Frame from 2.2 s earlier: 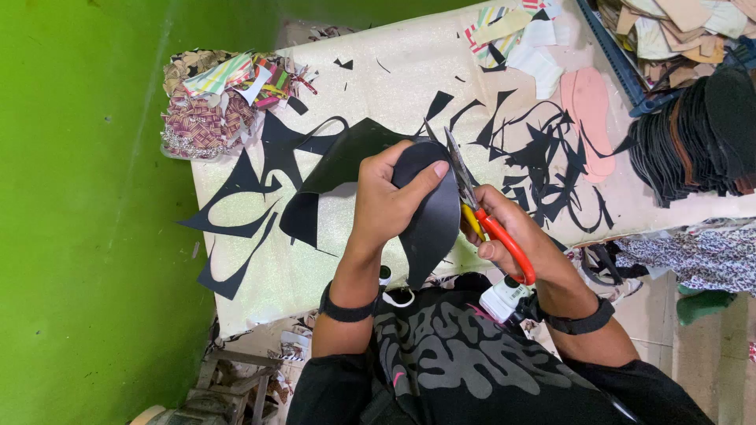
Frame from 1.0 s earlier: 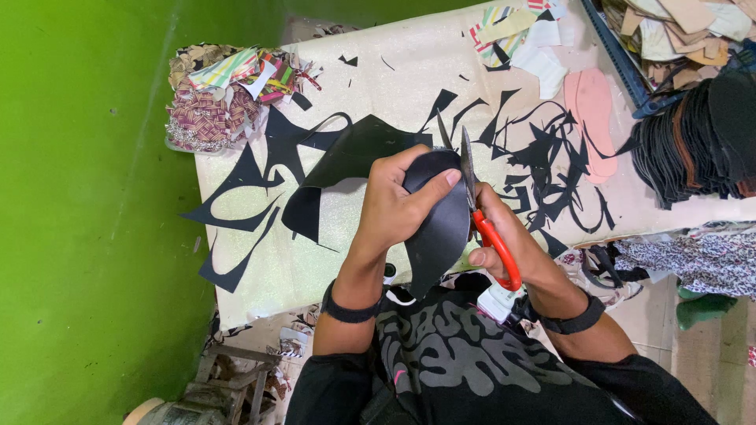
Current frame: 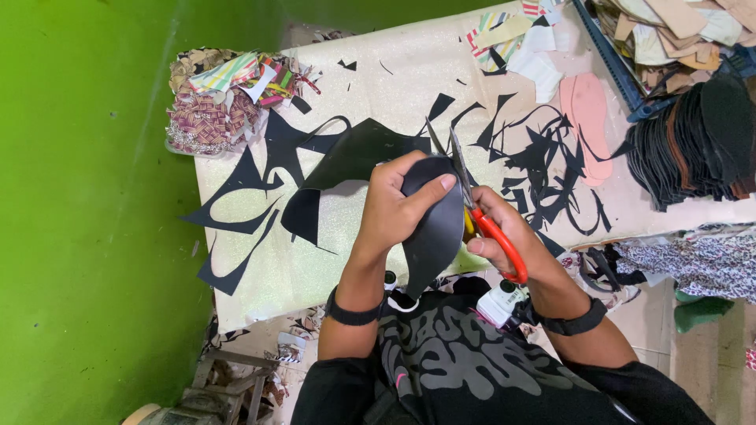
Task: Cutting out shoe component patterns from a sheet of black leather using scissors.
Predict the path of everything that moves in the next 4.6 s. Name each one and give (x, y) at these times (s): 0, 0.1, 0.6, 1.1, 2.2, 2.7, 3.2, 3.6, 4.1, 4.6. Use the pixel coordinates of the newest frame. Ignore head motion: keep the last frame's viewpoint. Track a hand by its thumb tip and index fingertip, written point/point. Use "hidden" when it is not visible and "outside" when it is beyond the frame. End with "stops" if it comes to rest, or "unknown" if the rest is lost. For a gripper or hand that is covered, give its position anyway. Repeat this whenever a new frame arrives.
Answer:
scissors with red and yellow handles: (472, 209) (475, 206) (498, 207) (502, 208) (646, 203) (628, 210) (642, 206) (624, 222) (633, 221) (600, 224)
black leather sole cutout: (433, 221) (435, 217) (407, 206) (393, 212) (518, 223) (574, 232) (583, 227) (574, 230) (574, 229) (566, 222)
left hand: (451, 178)/(446, 181) (449, 175)/(446, 174) (408, 165)/(410, 166) (390, 174)/(388, 175) (521, 183)/(520, 175) (579, 189)/(583, 167) (586, 185)/(583, 175) (579, 190)/(578, 176) (580, 185)/(577, 165) (570, 181)/(566, 166)
right hand: (471, 247)/(461, 207) (469, 246)/(466, 212) (485, 226)/(498, 216) (496, 221)/(501, 212) (620, 223)/(629, 199) (608, 235)/(626, 205) (619, 227)/(633, 203) (607, 247)/(615, 220) (613, 246)/(624, 215) (587, 248)/(599, 227)

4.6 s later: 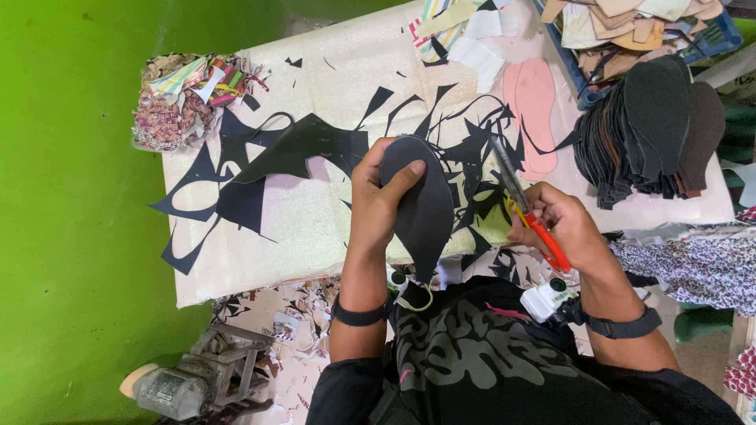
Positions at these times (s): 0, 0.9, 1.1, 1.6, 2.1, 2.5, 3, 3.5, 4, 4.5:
scissors with red and yellow handles: (524, 213) (482, 219) (482, 217) (476, 213) (471, 210) (467, 207) (467, 208) (461, 207) stops
black leather sole cutout: (421, 205) (425, 215) (431, 219) (430, 220) (428, 221) (430, 223) (427, 229) (425, 225) (421, 229) (417, 229)
left hand: (420, 165)/(418, 150) (429, 180)/(424, 171) (438, 180)/(433, 170) (436, 179)/(433, 170) (433, 177)/(432, 175) (434, 179)/(433, 176) (433, 184)/(432, 181) (426, 173)/(428, 180) (424, 178)/(427, 180) (421, 178)/(423, 184)
right hand: (509, 238)/(525, 217) (480, 246)/(471, 224) (477, 247)/(471, 226) (473, 241)/(465, 222) (465, 238)/(460, 209) (458, 236)/(457, 210) (459, 236)/(455, 205) (474, 241)/(449, 211) (470, 241)/(455, 214) (473, 245)/(444, 204)

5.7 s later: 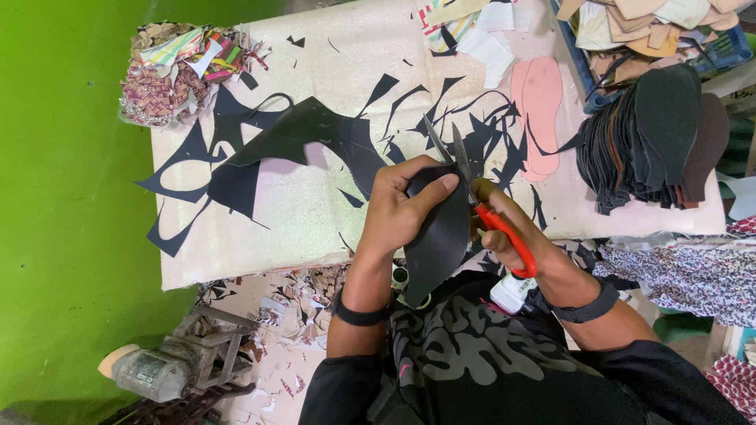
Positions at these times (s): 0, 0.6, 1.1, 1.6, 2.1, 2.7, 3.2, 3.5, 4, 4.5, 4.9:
scissors with red and yellow handles: (476, 204) (472, 200) (477, 207) (488, 218) (477, 219) (472, 220) (467, 222) (470, 222) (465, 223) (466, 219) (454, 205)
black leather sole cutout: (438, 230) (434, 233) (430, 237) (413, 231) (418, 238) (415, 241) (417, 241) (416, 246) (419, 250) (419, 245) (403, 226)
left hand: (454, 180)/(452, 185) (449, 182)/(450, 188) (445, 190)/(444, 194) (416, 182)/(417, 182) (427, 187)/(427, 189) (427, 189)/(427, 193) (427, 190)/(428, 196) (428, 193)/(429, 200) (431, 199)/(433, 206) (433, 196)/(434, 202) (411, 179)/(414, 182)
right hand: (495, 242)/(457, 193) (478, 239)/(461, 200) (485, 250)/(463, 194) (496, 268)/(471, 209) (480, 266)/(465, 217) (479, 264)/(466, 220) (476, 273)/(459, 223) (484, 270)/(462, 222) (479, 283)/(454, 221) (473, 276)/(451, 211) (455, 251)/(446, 196)

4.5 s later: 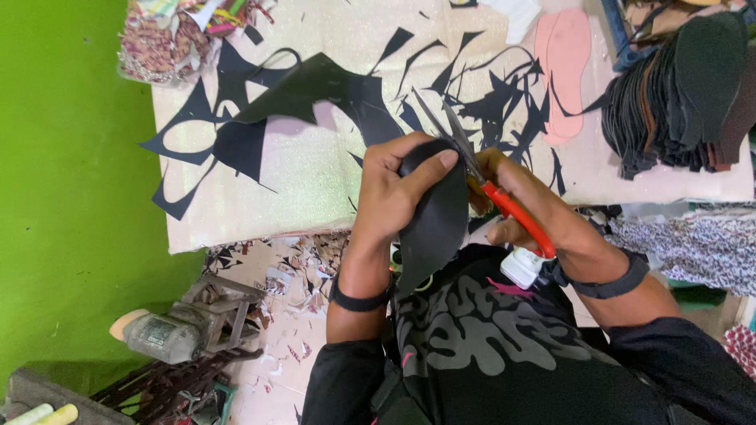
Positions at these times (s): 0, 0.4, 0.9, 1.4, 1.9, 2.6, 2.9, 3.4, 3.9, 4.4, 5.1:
scissors with red and yellow handles: (484, 184) (472, 169) (449, 128) (410, 114) (381, 96) (420, 150) (449, 170) (479, 159) (427, 142) (421, 134) (403, 135)
black leather sole cutout: (433, 210) (417, 189) (360, 132) (319, 96) (280, 88) (277, 84) (324, 77) (362, 59) (335, 54) (354, 46) (338, 31)
left hand: (451, 156)/(452, 164) (428, 137)/(430, 141) (359, 78)/(362, 64) (321, 57)/(317, 26) (276, 56)/(266, 9) (264, 46)/outside (305, 38)/outside (336, 23)/outside (324, 36)/outside (380, 77)/(367, 51) (373, 64)/(363, 49)
right hand: (492, 243)/(467, 176) (472, 216)/(462, 161) (431, 164)/(441, 126) (384, 139)/(410, 122) (369, 120)/(388, 122) (396, 178)/(416, 146) (418, 189)/(441, 145) (461, 173)/(473, 168) (405, 156)/(419, 144) (391, 149)/(411, 136) (378, 158)/(396, 124)

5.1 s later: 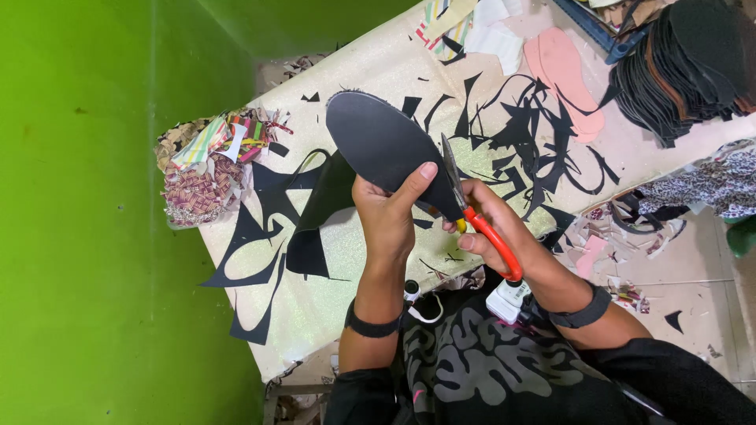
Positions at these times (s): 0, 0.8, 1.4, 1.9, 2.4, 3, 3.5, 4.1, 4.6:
scissors with red and yellow handles: (464, 209) (479, 220) (481, 215) (495, 190) (479, 214) (480, 220) (464, 181) (453, 198) (448, 202)
black leather sole cutout: (389, 150) (398, 162) (403, 165) (411, 167) (399, 162) (401, 166) (381, 164) (359, 184) (404, 178)
left hand: (430, 167)/(413, 156) (440, 171)/(426, 163) (443, 175)/(432, 167) (448, 178)/(436, 169) (436, 174)/(424, 164) (441, 174)/(427, 164) (419, 172)/(404, 163) (387, 191)/(386, 173) (426, 188)/(428, 182)
right hand: (458, 240)/(446, 198) (470, 243)/(448, 203) (480, 246)/(455, 211) (496, 221)/(474, 196) (475, 253)/(460, 207) (475, 260)/(452, 215) (452, 209)/(467, 190) (454, 214)/(468, 195) (454, 214)/(462, 195)

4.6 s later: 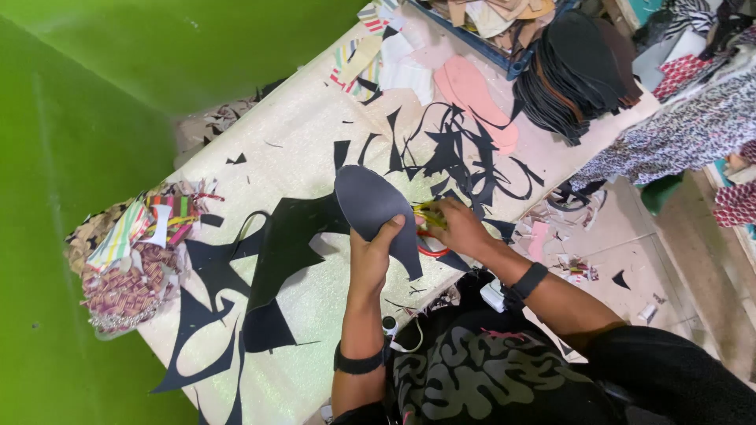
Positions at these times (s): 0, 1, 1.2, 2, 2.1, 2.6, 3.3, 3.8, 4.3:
scissors with red and yellow handles: (422, 220) (404, 232) stops
black leather sole cutout: (377, 213) (610, 101) (618, 81) (584, 69) (585, 68) (582, 68) (583, 71) (577, 67) (579, 60)
left hand: (401, 218)/(401, 211) (592, 135)/(590, 134) (572, 119)/(574, 113) (570, 89)/(552, 77) (571, 81)/(552, 71) (565, 85)/(538, 69) (573, 93)/(538, 67) (584, 72)/(527, 69) (585, 66)/(539, 71)
right hand: (429, 228)/(433, 208) (640, 95)/(641, 83) (647, 70)/(643, 60) (611, 90)/(618, 64) (613, 90)/(620, 64) (615, 92)/(623, 64) (609, 87)/(620, 52) (598, 78)/(606, 48) (598, 73)/(604, 51)

